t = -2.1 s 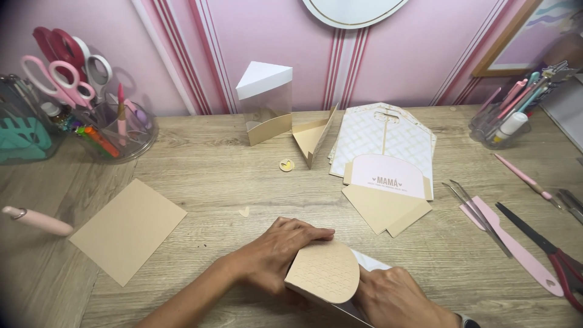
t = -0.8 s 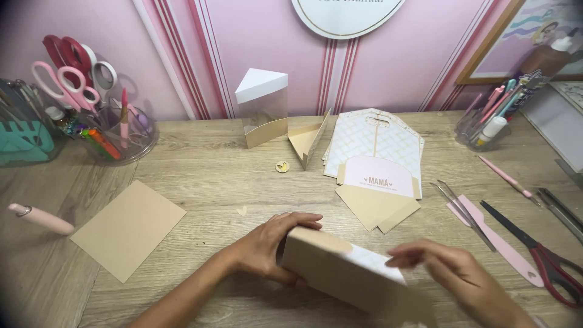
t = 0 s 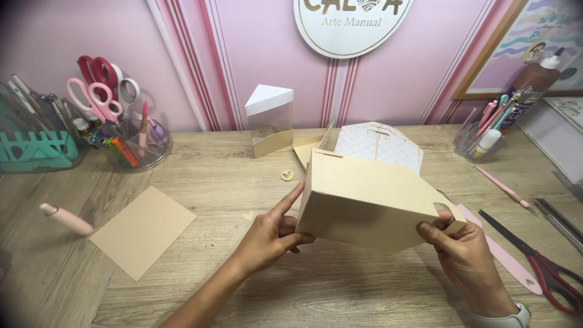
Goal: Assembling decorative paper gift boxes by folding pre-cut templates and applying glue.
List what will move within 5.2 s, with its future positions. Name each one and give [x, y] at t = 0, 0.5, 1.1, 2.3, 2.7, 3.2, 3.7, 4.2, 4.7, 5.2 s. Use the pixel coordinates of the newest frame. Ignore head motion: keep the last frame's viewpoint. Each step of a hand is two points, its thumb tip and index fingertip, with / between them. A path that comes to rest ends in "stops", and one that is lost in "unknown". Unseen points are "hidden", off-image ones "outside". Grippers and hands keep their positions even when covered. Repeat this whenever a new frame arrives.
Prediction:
kraft paper gift box with embossed front panel: [372, 200] [377, 210] [376, 218] [362, 226] [360, 227] [366, 259] [355, 263] stops
small white glue bottle with yellow tip: [486, 142] [486, 142] [486, 142] [486, 142] [491, 136] [409, 162] [334, 203] [331, 200] [333, 206] [338, 205]
left hand: [311, 240]/[301, 180] [302, 253]/[291, 176] [289, 202]/[305, 188] [308, 231]/[279, 179] [324, 268]/[306, 212] [323, 268]/[319, 225] [324, 269]/[320, 231] [325, 272]/[320, 233] stops
right hand: [424, 228]/[432, 238] [427, 248]/[432, 243] [429, 244]/[434, 238] [414, 245]/[411, 245] [485, 134]/[508, 135] [410, 163]/[414, 153] [328, 210]/[338, 198] [327, 208]/[337, 197] [331, 210]/[341, 202] [337, 213]/[345, 204]

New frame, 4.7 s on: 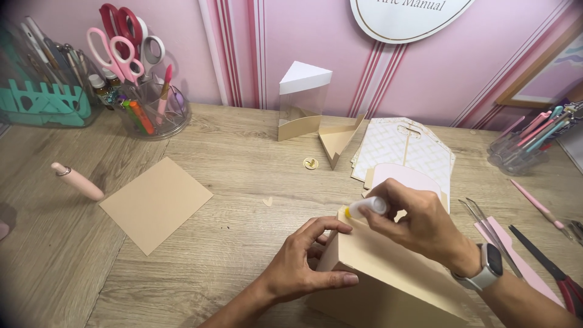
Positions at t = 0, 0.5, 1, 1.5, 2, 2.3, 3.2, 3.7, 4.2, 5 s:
kraft paper gift box with embossed front panel: [388, 275] [385, 272] [383, 272] [385, 272] [384, 272] [385, 274] [404, 265] [403, 266] [391, 247] [363, 260]
small white glue bottle with yellow tip: [366, 208] [374, 208] [382, 210] [381, 210] [381, 215] [362, 201] [539, 151] [527, 155] stops
left hand: [353, 281]/[348, 234] [352, 281]/[347, 234] [350, 280]/[345, 233] [351, 280]/[345, 233] [349, 280]/[344, 232] [350, 280]/[345, 233] [350, 309]/[335, 205] [352, 322]/[349, 221] [332, 275]/[348, 268] [307, 278]/[300, 264]
right hand: [362, 212]/[375, 204] [369, 216]/[379, 208] [379, 221]/[387, 211] [377, 218]/[386, 208] [374, 220]/[386, 214] [356, 212]/[368, 201] [530, 141]/[547, 151] [453, 255]/[453, 262] [437, 297]/[427, 281] [387, 324]/[365, 305]

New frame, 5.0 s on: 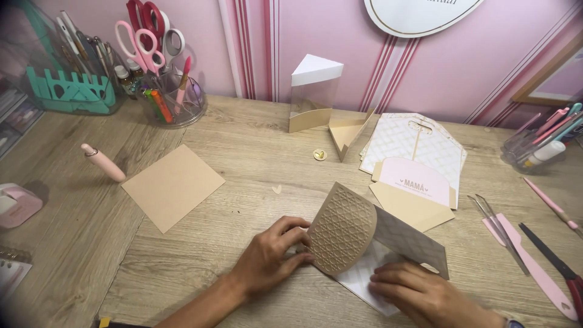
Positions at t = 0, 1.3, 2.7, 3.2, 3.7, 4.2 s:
left hand: [314, 260]/[307, 246] [310, 264]/[336, 183] stops
right hand: [390, 305]/[369, 287] [333, 308]/[315, 245] [329, 304]/[313, 246] [329, 299]/[312, 241] [327, 299]/[312, 241] [338, 307]/[323, 263]

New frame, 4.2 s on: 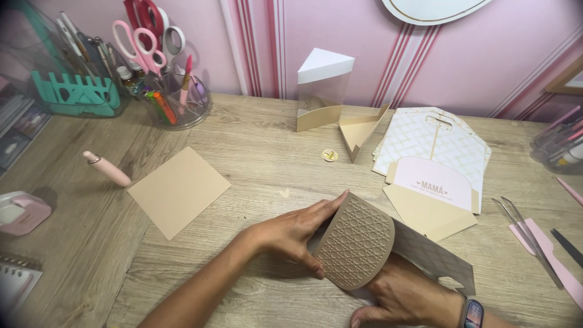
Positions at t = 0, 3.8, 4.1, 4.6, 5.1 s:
right hand: [349, 325]/[334, 274] outside/[322, 310] [341, 326]/[325, 257] outside/[339, 278] [349, 327]/[331, 261]

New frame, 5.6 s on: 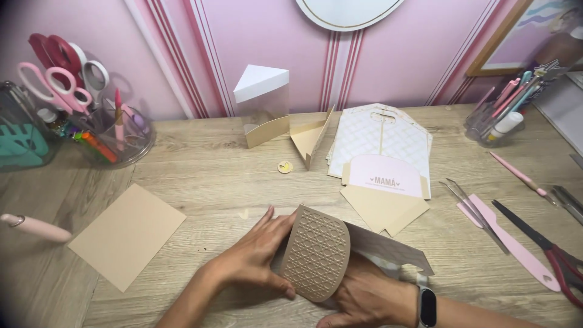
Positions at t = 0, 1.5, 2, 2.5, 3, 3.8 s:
kraft paper gift box with embossed front panel: [342, 258] [341, 253] [341, 255] [350, 271] [345, 229] [335, 213]
left hand: [293, 299]/[300, 208] [290, 301]/[298, 208] [290, 303]/[297, 207] [327, 255]/[296, 170] [309, 240]/[298, 217] [289, 268]/[293, 241]
right hand: outside/[290, 267] outside/[293, 276] outside/[310, 296] [417, 281]/[425, 242] [368, 184]/[357, 168] [351, 272]/[358, 268]

